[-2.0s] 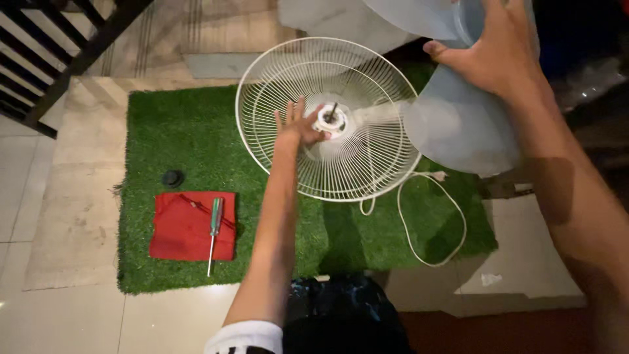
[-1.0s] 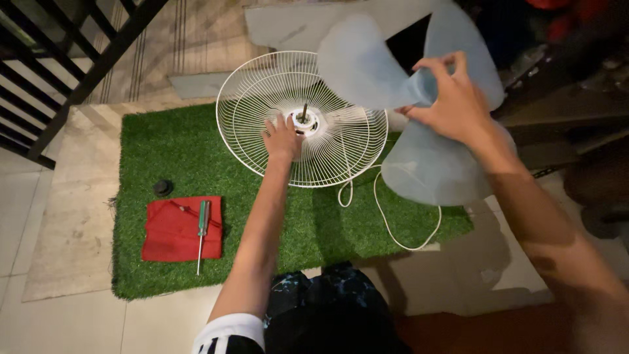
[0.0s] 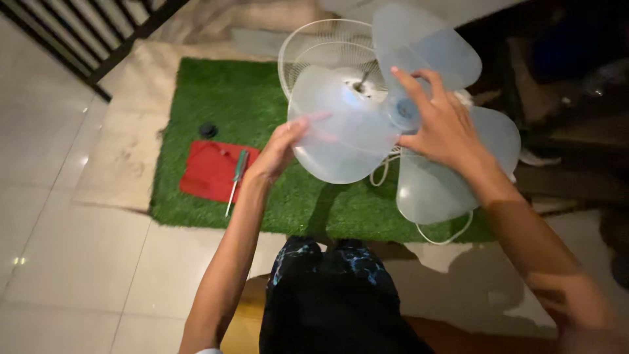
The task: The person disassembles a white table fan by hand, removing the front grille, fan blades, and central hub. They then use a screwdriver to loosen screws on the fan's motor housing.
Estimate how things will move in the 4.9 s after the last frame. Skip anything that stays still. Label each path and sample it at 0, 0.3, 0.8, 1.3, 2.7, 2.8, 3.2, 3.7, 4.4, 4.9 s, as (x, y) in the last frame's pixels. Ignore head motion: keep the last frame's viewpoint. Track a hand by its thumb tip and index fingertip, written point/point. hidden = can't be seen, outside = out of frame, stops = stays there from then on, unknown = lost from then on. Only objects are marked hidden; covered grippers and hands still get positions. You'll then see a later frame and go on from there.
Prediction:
translucent blue fan blade: (403, 112) (357, 113) (230, 108) (175, 91) (173, 109) stops
white wire fan grille: (344, 84) (344, 84) (344, 84) (344, 84) (344, 84) (344, 84) (357, 84) (357, 92) stops
left hand: (301, 119)/(328, 117) (267, 155)/(282, 134) (177, 178)/(184, 165) (150, 141)/(152, 133) (201, 105)/(174, 98) (227, 84)/(198, 71) (346, 84)/(344, 62) (346, 116)/(345, 84) (341, 118)/(347, 82) (347, 116)/(346, 86)
right hand: (397, 144)/(392, 74) (351, 145)/(334, 77) (290, 136)/(292, 74) (293, 136)/(297, 88) (297, 126)/(301, 99) (305, 121)/(306, 100) (356, 121)/(365, 102) (353, 107)/(367, 91) (339, 94)/(361, 82) (343, 99)/(360, 81)

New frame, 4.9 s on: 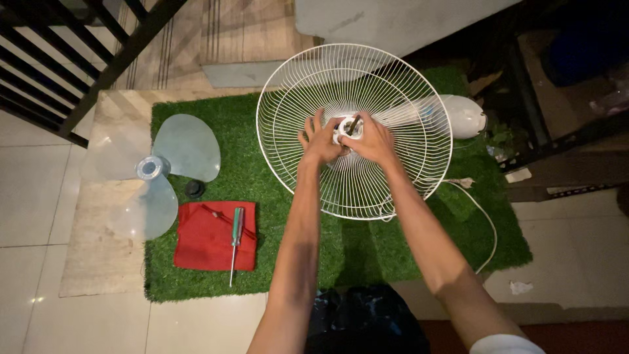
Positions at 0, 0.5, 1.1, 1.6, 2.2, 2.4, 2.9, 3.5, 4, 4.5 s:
left hand: (349, 157)/(343, 122) (349, 155)/(341, 123) (345, 157)/(339, 121) (347, 156)/(331, 112) stops
right hand: (342, 142)/(358, 117) (341, 141)/(363, 121) (343, 143)/(351, 124) (342, 144)/(354, 120) (337, 140)/(351, 119) (340, 139)/(352, 120) (339, 130)/(355, 123) (340, 136)/(341, 120) (333, 106)/(334, 107) (336, 97)/(340, 104)

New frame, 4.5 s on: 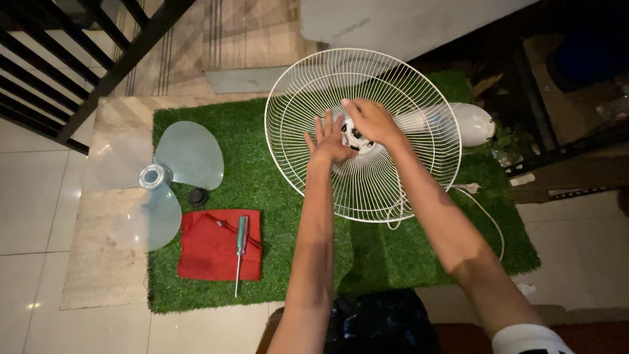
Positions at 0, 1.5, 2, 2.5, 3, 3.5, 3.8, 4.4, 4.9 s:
right hand: (345, 103)/(348, 110) (341, 109)/(341, 108) (337, 120)/(342, 103) (348, 137)/(361, 120) (350, 137)/(356, 117) (349, 143)/(349, 130) (352, 145)/(359, 127) (351, 138)/(356, 114) (351, 140)/(354, 119)

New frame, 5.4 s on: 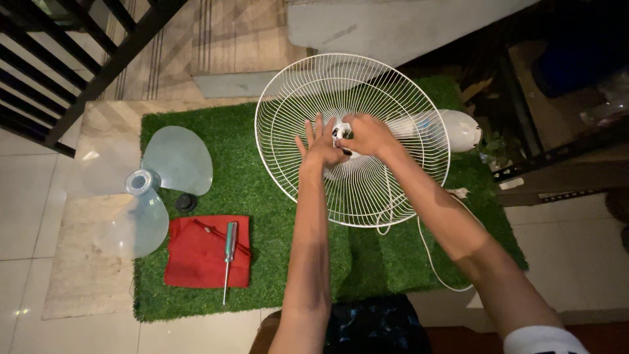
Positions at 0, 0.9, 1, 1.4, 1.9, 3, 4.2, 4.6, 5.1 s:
right hand: (342, 146)/(347, 126) (343, 145)/(340, 128) (343, 144)/(345, 124) (352, 151)/(339, 129) (347, 149)/(338, 134) (346, 141)/(341, 129) (339, 133)/(347, 121) (345, 149)/(339, 131) (346, 149)/(343, 129)

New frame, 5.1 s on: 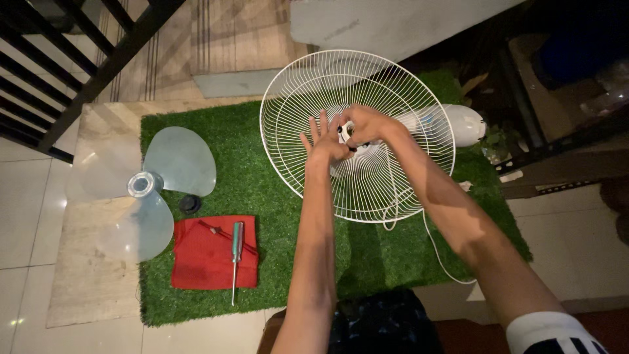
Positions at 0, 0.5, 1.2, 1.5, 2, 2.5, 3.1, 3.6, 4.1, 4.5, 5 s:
white plastic ring nut: (348, 131) (347, 130) (349, 125) (346, 129) (348, 132) (347, 133) (349, 126) (347, 130) (353, 128) (350, 129) (383, 123)
right hand: (350, 145)/(346, 125) (345, 145)/(339, 130) (344, 131)/(356, 123) (346, 143)/(343, 125) (351, 147)/(343, 124) (350, 149)/(340, 126) (346, 143)/(343, 118) (345, 143)/(343, 120) (346, 144)/(345, 113) (348, 147)/(338, 112) (376, 140)/(372, 98)

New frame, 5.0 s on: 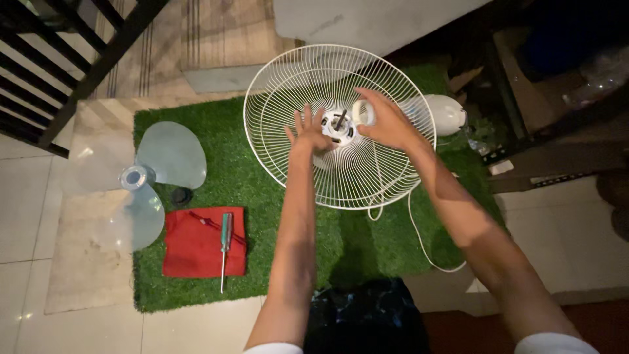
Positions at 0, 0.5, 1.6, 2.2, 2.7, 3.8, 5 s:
white plastic ring nut: (363, 114) (431, 149) (296, 229) (208, 195) (192, 197) (196, 206) (196, 206)
left hand: (337, 149)/(319, 108) (335, 139)/(317, 109) (293, 220)/(284, 205) (206, 199)/(204, 199) (195, 200)/(191, 200) (275, 156)/(261, 152) (297, 171)/(271, 151)
right hand: (361, 132)/(355, 90) (418, 158)/(433, 112) (300, 233)/(288, 195) (273, 232)/(261, 199) (273, 233)/(263, 206) (363, 220)/(354, 211) (403, 185)/(397, 188)

